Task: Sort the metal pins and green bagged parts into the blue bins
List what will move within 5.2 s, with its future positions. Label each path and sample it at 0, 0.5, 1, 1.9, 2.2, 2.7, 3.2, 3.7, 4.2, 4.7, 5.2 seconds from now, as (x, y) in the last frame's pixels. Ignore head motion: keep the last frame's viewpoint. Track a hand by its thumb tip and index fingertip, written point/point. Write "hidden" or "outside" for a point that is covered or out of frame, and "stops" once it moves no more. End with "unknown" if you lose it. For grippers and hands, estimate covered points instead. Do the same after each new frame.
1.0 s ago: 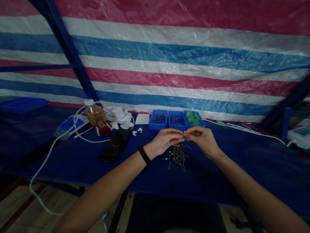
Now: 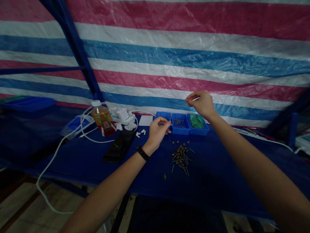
thin metal pin: (196, 99) (179, 122) hidden hidden hidden hidden hidden hidden hidden hidden hidden
small metal cap: (165, 177) (165, 177) (165, 177) (192, 108) (171, 105) hidden hidden hidden hidden hidden hidden
small metal cap: (188, 142) (188, 142) (188, 142) (188, 142) (188, 142) (188, 142) (185, 143) (187, 119) (166, 97) hidden hidden
left hand: (170, 122)/(169, 123) (177, 123)/(176, 122) (163, 118)/(166, 117) (164, 122)/(166, 122) (151, 118)/(151, 118) (175, 140)/(175, 137) (179, 144)/(181, 142) (179, 144)/(179, 144) (177, 143)/(180, 139) (179, 143)/(179, 144) (162, 106)/(161, 103)
right hand: (185, 100)/(187, 100) (178, 124)/(175, 126) (171, 160)/(166, 153) (196, 114)/(190, 115) (174, 98)/(172, 97) (191, 142)/(185, 138) (188, 145)/(182, 142) (186, 119)/(185, 117) (165, 91)/(167, 91) (200, 118)/(198, 117) (218, 125)/(216, 125)

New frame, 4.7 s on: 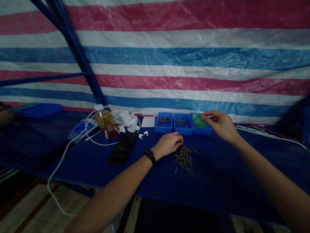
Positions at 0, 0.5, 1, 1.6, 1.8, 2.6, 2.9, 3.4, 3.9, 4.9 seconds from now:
thin metal pin: hidden hidden hidden hidden hidden hidden (195, 159) (197, 166) (204, 180) (197, 182)
left hand: (182, 144)/(182, 144) (163, 106)/(162, 103) (167, 112)/(167, 114) (179, 138)/(176, 139) (178, 137)/(176, 138) (177, 136)/(175, 139) (177, 137)/(174, 140) (175, 132)/(173, 135) (168, 126)/(166, 130) (175, 130)/(173, 134)
right hand: (202, 117)/(201, 116) (222, 124)/(220, 124) (199, 144)/(193, 138) (202, 150)/(197, 146) (202, 153)/(198, 151) (193, 158)/(191, 157) (198, 162)/(194, 160) (203, 162)/(200, 159) (189, 102)/(190, 101) (208, 188)/(194, 183)

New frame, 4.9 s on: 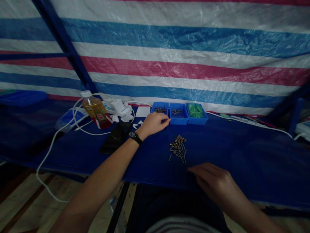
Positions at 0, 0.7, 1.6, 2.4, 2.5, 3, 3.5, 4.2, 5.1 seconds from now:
thin metal pin: (189, 170) (187, 153) (190, 141) (190, 141) (190, 141) (185, 143) (184, 147) (193, 150) (196, 128)
left hand: (170, 120)/(167, 124) (171, 123)/(169, 126) (172, 122)/(170, 126) (172, 122)/(170, 126) (173, 123)/(171, 127) (176, 125)/(173, 130) (175, 125)/(171, 130) (177, 127)/(173, 131) (189, 135)/(191, 130)
right hand: (199, 174)/(186, 170) (195, 153)/(187, 155) (185, 93)/(186, 90) (188, 107)/(186, 108) (193, 132)/(189, 130) (185, 143)/(183, 143) (187, 145)/(182, 144) (198, 154)/(196, 153) (191, 134)/(194, 132)

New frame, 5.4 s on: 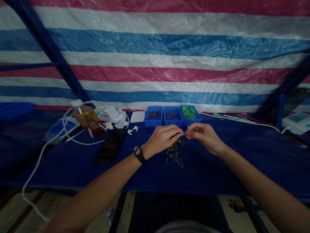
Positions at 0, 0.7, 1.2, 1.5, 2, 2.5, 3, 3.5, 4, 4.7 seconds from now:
thin metal pin: (186, 131) (185, 130) (185, 130) (185, 132) (184, 131) (184, 131) (184, 134) (184, 133) (184, 131) (179, 133)
left hand: (183, 135)/(183, 134) (181, 134)/(185, 127) (180, 134)/(186, 129) (181, 134)/(187, 129) (181, 135)/(190, 130) (182, 134)/(190, 130) (185, 135)/(184, 135) (186, 135)/(187, 133) (185, 133)/(184, 130) (182, 134)/(183, 132)
right hand: (186, 134)/(188, 132) (185, 135)/(185, 129) (185, 136)/(184, 129) (184, 137)/(183, 130) (183, 137)/(187, 134) (182, 137)/(186, 133) (180, 140)/(183, 135) (181, 139)/(185, 136) (184, 136)/(186, 132) (183, 136)/(185, 135)

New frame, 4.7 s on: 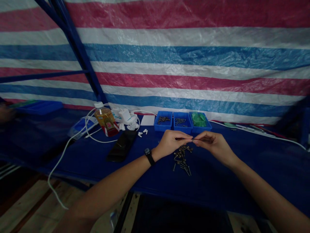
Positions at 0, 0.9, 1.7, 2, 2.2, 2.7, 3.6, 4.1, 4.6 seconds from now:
thin metal pin: (193, 139) (200, 101) (190, 96) hidden hidden hidden hidden hidden hidden
metal pin with cap: hidden hidden hidden hidden hidden (186, 149) (187, 146) (187, 137) (190, 136)
left hand: (192, 141)/(193, 139) (172, 126)/(175, 123) (171, 125)/(173, 125) (169, 127)/(172, 126) (172, 131)/(175, 131) (175, 136)/(176, 138) (178, 139)/(181, 139) (186, 141)/(190, 136) (188, 138)/(191, 137)
right hand: (193, 143)/(195, 141) (199, 100)/(202, 101) (188, 97)/(190, 96) (189, 130)/(184, 126) (190, 147)/(184, 141) (190, 151)/(185, 150) (191, 147)/(185, 146) (188, 140)/(189, 138) (192, 137)/(191, 133)

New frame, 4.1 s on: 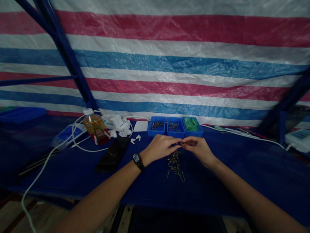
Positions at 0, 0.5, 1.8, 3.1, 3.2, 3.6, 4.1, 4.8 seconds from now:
metal pin with cap: (180, 142) (183, 141) (192, 135) hidden hidden hidden hidden hidden
small metal cap: hidden hidden (198, 152) (189, 154) (188, 155) (184, 147) (186, 143) (187, 145)
left hand: (179, 147)/(182, 142) (180, 143)/(184, 142) (177, 142)/(178, 138) (153, 123)/(156, 119) (149, 121)/(154, 114) (180, 151)/(187, 146) (174, 133)/(176, 131) (188, 149)/(186, 148)
right hand: (181, 146)/(182, 143) (184, 143)/(184, 139) (191, 134)/(195, 137) (191, 157)/(190, 158) (190, 156)/(191, 157) (184, 151)/(185, 151) (185, 144)/(189, 145) (184, 145)/(190, 147)

